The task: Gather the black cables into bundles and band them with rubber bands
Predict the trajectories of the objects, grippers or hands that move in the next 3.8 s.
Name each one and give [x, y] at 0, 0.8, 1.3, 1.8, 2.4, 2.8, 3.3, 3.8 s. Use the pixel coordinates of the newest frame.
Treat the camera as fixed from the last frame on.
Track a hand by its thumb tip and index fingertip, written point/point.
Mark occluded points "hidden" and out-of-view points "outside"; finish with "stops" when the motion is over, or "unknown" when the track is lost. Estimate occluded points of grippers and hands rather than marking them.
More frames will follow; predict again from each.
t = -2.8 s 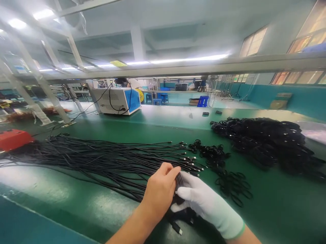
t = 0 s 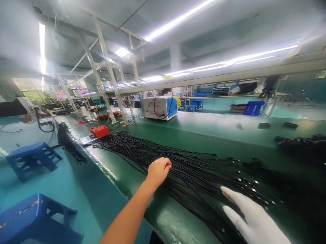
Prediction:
black cable: hidden [180, 150] [197, 138] [190, 171] [241, 202] [255, 211] [252, 197] [274, 226]
left hand: [167, 164]/[169, 165] [180, 151]/[179, 147] [190, 139]/[194, 139] [161, 160]/[165, 159] [228, 194]/[234, 201] [251, 194]/[254, 203] [216, 192]/[216, 197] [256, 217]/[250, 222]
right hand: [225, 205]/[221, 188] [217, 209]/[216, 195] [226, 202]/[221, 189] [241, 194]/[231, 191] [264, 185]/[247, 183] [251, 218]/[228, 222] [307, 181]/[289, 171] [272, 195]/[255, 194]

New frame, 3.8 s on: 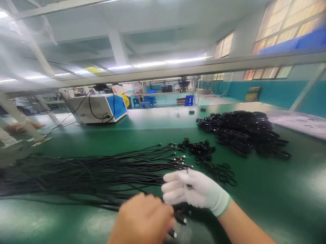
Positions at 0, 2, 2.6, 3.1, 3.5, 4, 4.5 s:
black cable: [181, 200] [174, 209] [176, 195] [169, 223] [176, 193] [171, 198] [166, 212]
left hand: [168, 202]/[168, 207] [169, 199]/[166, 197] [166, 209]/[166, 216] [162, 201]/[165, 204] [151, 198]/[155, 202] [166, 205]/[164, 213] [164, 207]/[161, 202]

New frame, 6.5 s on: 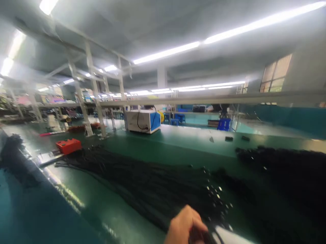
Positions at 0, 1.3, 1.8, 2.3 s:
black cable: [213, 232] outside outside outside
right hand: [209, 234]/outside outside unknown

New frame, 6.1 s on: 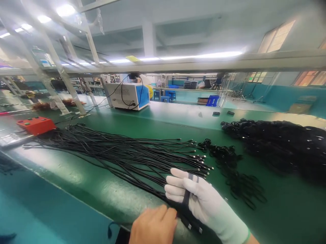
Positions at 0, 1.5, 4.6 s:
black cable: [187, 195] [179, 203] hidden
left hand: [166, 216]/[171, 220] [173, 205]/[167, 208] unknown

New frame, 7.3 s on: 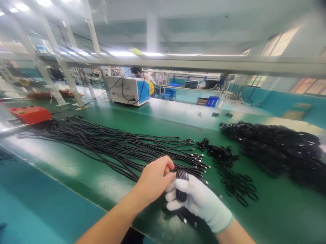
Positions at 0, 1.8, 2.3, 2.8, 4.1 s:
black cable: [181, 185] [212, 165] [194, 169] [207, 168] [211, 178]
left hand: [173, 180]/[175, 177] [207, 159]/[205, 161] [192, 174]/[190, 171] [192, 194]/[192, 186] [199, 170]/[193, 168]
right hand: [176, 183]/[171, 185] [211, 166]/[203, 156] [203, 162]/[198, 163] [195, 175]/[191, 163] [217, 192]/[194, 170]

